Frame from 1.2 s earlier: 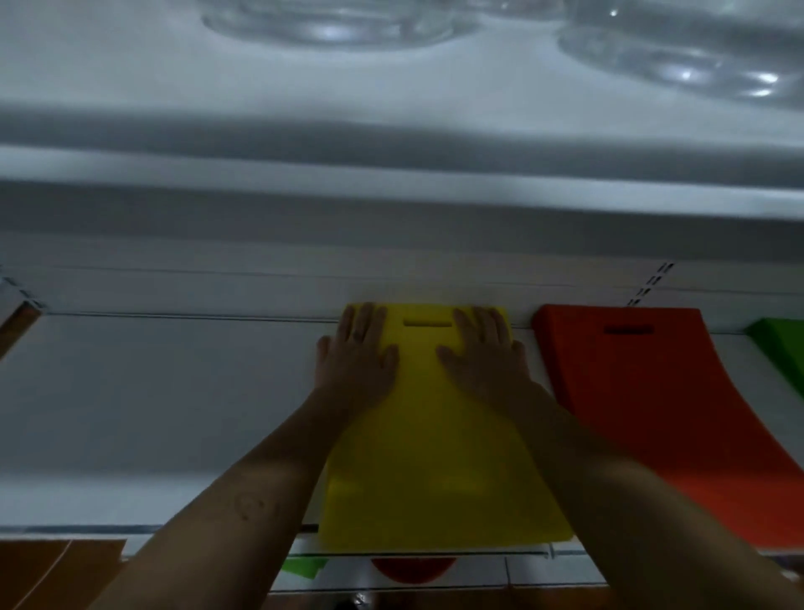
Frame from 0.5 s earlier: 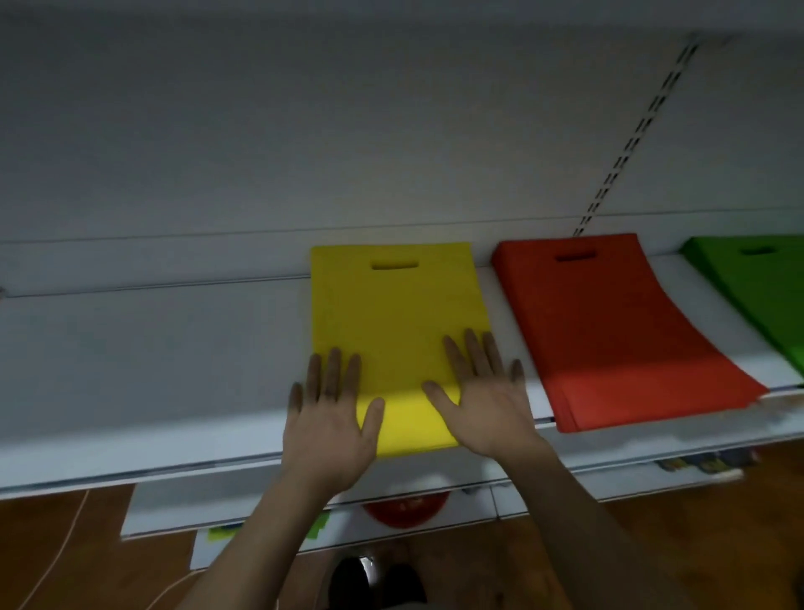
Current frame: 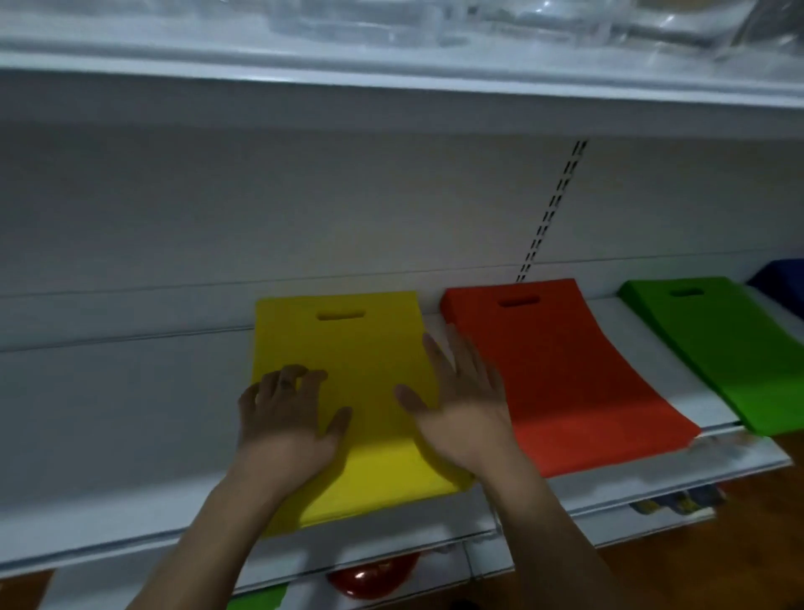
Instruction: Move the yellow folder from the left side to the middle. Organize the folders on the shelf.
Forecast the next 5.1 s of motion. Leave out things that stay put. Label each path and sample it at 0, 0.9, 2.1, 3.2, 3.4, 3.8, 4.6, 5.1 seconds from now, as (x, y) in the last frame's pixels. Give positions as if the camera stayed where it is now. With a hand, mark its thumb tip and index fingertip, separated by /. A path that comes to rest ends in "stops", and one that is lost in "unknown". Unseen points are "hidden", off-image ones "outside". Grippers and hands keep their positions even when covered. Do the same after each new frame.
stack of yellow bag-like folders: (352, 400) (305, 400) stops
stack of red bag-like folders: (559, 371) (546, 379) (545, 368) (538, 375) stops
stack of green bag-like folders: (729, 348) (729, 348) (729, 348) (729, 348) (729, 348) (707, 364) (695, 372) (717, 354)
left hand: (347, 411)/(321, 390) (514, 310)/(482, 273) (557, 406)/(505, 383) (602, 376)/(545, 366) (701, 342)/(644, 328) (681, 307)/(638, 286) (679, 305)/(644, 282) (765, 384)/(709, 369)
right hand: (404, 390)/(426, 330) (556, 300)/(560, 268) (604, 400)/(590, 354) (623, 378)/(622, 332) (710, 342)/(692, 317) (738, 292)/(734, 283) (707, 303)/(699, 279) (794, 368)/(756, 346)

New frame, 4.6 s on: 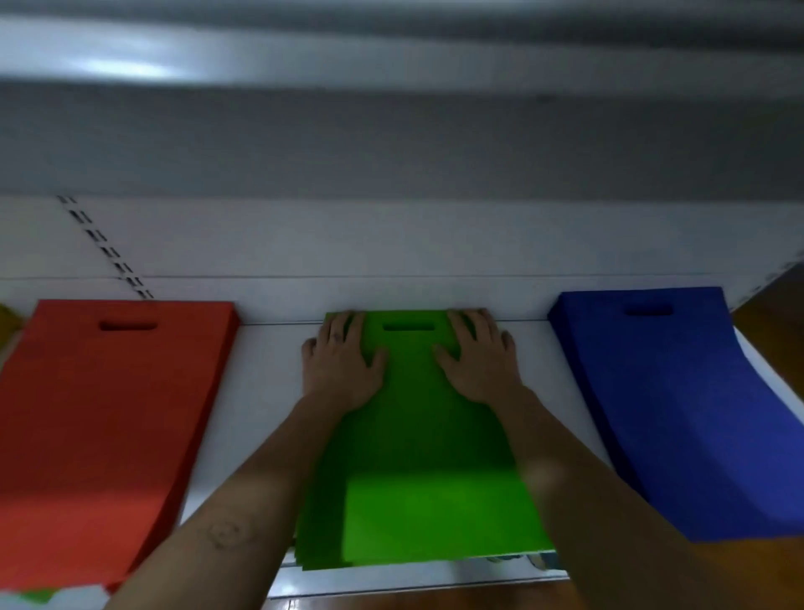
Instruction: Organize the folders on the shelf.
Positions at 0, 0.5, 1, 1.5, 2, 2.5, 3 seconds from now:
stack of blue bag-like folders: (688, 409) (688, 409) (688, 409) (688, 409) (657, 416) (644, 418) (655, 408)
left hand: (382, 345)/(357, 308) (389, 485)/(363, 444) (368, 512)/(334, 450) (492, 464)/(448, 400) (658, 337)/(631, 292) (631, 334)/(600, 299) (655, 405)/(594, 359)
right hand: (436, 345)/(452, 308) (437, 468)/(456, 418) (483, 473)/(523, 435) (563, 433)/(588, 375) (681, 330)/(689, 294) (677, 331)/(674, 298) (741, 396)/(756, 378)

